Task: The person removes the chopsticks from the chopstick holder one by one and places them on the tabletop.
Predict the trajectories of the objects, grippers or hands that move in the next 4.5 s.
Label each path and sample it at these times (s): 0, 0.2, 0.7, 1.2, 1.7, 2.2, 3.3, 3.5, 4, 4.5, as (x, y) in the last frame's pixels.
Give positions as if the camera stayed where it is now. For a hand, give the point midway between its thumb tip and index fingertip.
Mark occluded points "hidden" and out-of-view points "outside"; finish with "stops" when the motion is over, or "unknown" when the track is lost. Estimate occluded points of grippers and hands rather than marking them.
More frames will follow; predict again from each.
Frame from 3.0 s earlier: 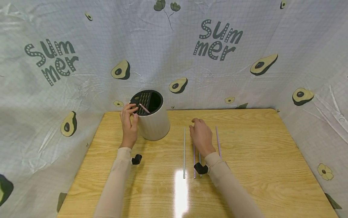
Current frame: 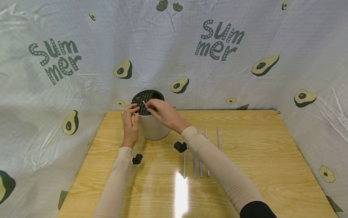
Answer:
pink straw-like chopstick: (146, 107) (146, 104) (146, 100) (152, 97) (156, 92) (164, 91) (200, 104) (205, 110) (214, 122) (217, 137)
right hand: (145, 110) (145, 108) (143, 102) (147, 94) (152, 87) (160, 87) (197, 94) (202, 96) (211, 110) (212, 122)

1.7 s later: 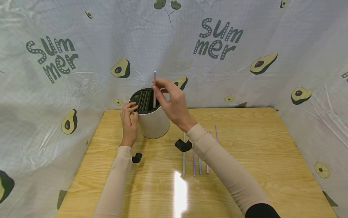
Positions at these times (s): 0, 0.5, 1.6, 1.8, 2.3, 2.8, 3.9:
pink straw-like chopstick: (154, 91) (162, 91) (199, 103) (203, 109) (213, 121) (215, 135) (212, 149)
right hand: (151, 86) (159, 87) (195, 93) (200, 96) (209, 108) (211, 121) (208, 135)

